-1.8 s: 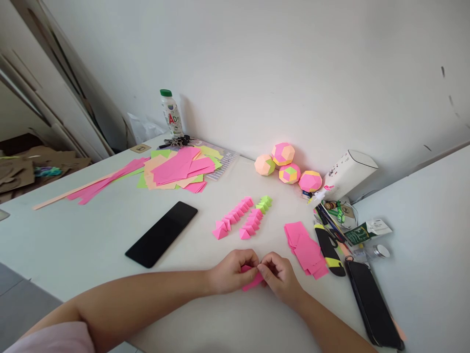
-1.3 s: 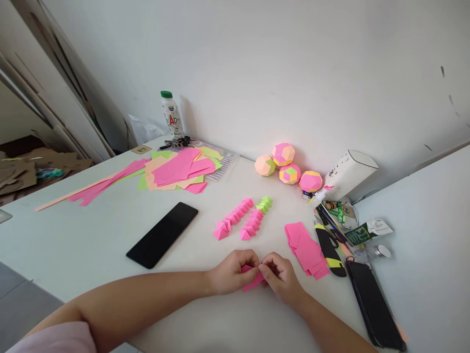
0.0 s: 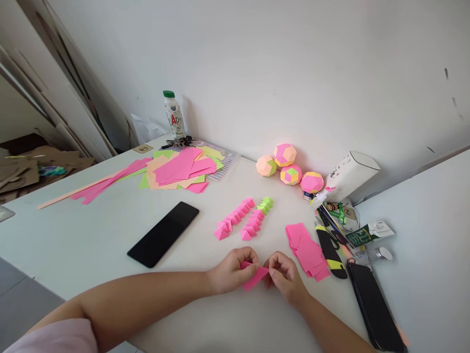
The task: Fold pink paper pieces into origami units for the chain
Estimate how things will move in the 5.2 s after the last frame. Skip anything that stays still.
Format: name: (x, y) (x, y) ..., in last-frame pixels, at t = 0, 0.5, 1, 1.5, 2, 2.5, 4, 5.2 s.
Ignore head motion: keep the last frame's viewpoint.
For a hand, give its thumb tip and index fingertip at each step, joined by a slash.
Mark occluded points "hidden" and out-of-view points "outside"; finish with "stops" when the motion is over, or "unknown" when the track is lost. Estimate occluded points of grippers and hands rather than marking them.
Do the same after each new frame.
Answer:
small folded pink paper piece: (255, 276) (253, 274) (261, 273) (258, 271) (256, 268) (258, 261) (261, 254) (258, 257)
left hand: (260, 267)/(253, 268) (262, 266)/(253, 267) (261, 259)/(252, 263) (260, 253)/(255, 258) (259, 252)/(258, 252) (264, 265)/(261, 253) (258, 254)/(265, 253) (258, 248)/(257, 260)
right hand: (268, 270)/(273, 272) (262, 266)/(265, 271) (273, 260)/(275, 268) (268, 259)/(270, 264) (262, 264)/(265, 259) (268, 258)/(267, 249) (269, 258)/(267, 246) (258, 272)/(257, 265)

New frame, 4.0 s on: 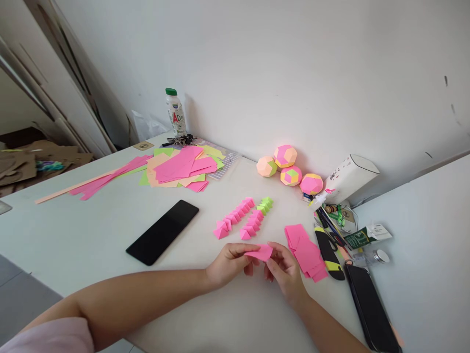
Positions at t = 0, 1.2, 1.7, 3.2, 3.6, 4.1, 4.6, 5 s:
left hand: (257, 255)/(264, 253) (258, 248)/(256, 260) (260, 251)/(257, 264) (263, 260)/(257, 268) (260, 251)/(257, 259) (261, 254)/(257, 263) (264, 261)/(257, 266) (264, 262)/(257, 267)
right hand: (268, 258)/(266, 246) (257, 272)/(256, 265) (260, 266)/(258, 271) (265, 261)/(264, 266) (265, 258)/(264, 251) (265, 258)/(262, 266) stops

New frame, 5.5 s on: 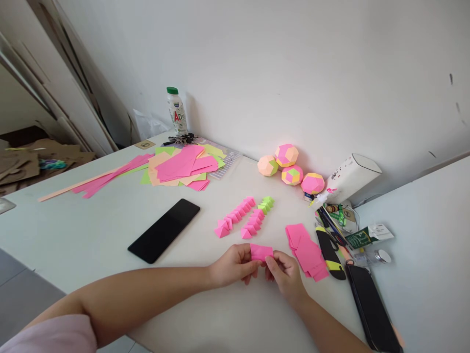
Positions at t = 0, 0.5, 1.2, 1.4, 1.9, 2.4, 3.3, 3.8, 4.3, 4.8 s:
left hand: (265, 262)/(260, 265) (264, 262)/(262, 264) (264, 260)/(259, 265) (263, 258)/(258, 266) (264, 258)/(260, 266) (266, 262)/(260, 268) (268, 267)/(265, 274) (264, 262)/(253, 264) stops

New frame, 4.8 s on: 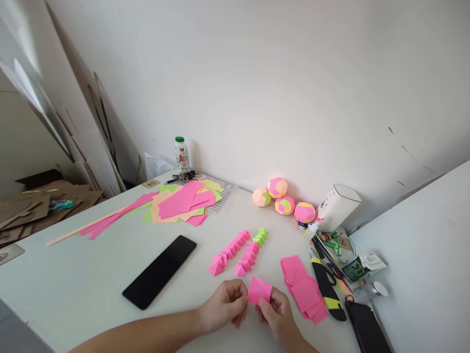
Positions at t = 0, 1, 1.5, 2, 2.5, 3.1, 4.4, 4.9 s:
left hand: (254, 298)/(245, 302) (253, 297)/(244, 302) (253, 295)/(244, 302) (253, 295)/(244, 303) (255, 300)/(247, 308) (256, 307)/(249, 310) (254, 309)/(249, 311) (251, 300)/(245, 307)

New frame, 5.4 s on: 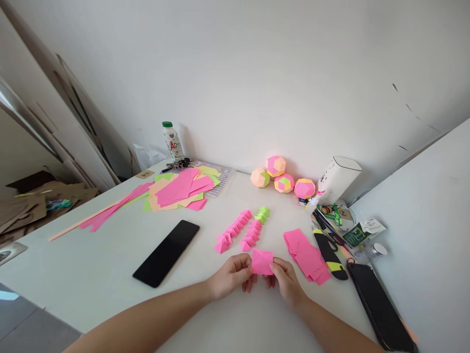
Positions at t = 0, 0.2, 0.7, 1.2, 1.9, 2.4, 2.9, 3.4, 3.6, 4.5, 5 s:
small folded pink paper piece: (262, 263) (262, 262) (257, 260) (261, 262) (256, 275) stops
left hand: (257, 269)/(250, 275) (256, 265)/(250, 269) (255, 260)/(249, 262) (258, 268)/(261, 269) (257, 276)/(264, 269) (256, 271)/(264, 259) (261, 271)/(265, 270) (261, 270)/(264, 276) (260, 269)/(263, 279) (261, 270)/(261, 267) (259, 266)/(257, 265)
right hand: (269, 262)/(267, 280) (269, 262)/(265, 281) (272, 264)/(269, 261) (266, 263)/(264, 267) (261, 271)/(266, 281) (260, 271)/(259, 282) (262, 268)/(263, 276) (262, 268)/(261, 270) (262, 268)/(261, 272) (261, 267)/(258, 266) (262, 265)/(256, 272)

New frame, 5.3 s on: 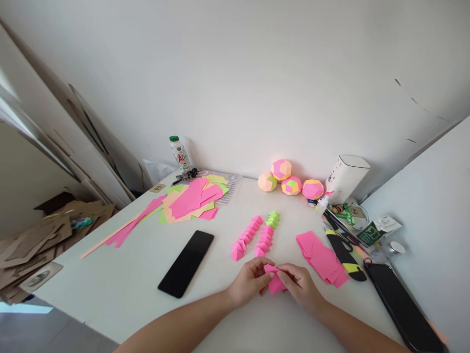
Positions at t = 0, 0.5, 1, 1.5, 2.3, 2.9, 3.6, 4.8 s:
small folded pink paper piece: (275, 278) (276, 279) (275, 283) stops
left hand: (276, 273)/(274, 268) (278, 276)/(272, 273) (276, 274)/(270, 269) (276, 275)/(272, 272) (278, 276)/(271, 277) (273, 268)/(266, 274) (278, 280)/(269, 281) (276, 274)/(266, 276)
right hand: (278, 271)/(273, 276) (279, 274)/(271, 269) (277, 277)/(269, 275) (277, 277)/(272, 278) (277, 277)/(274, 286) (277, 277)/(275, 285) (276, 280)/(277, 291) (283, 275)/(286, 278)

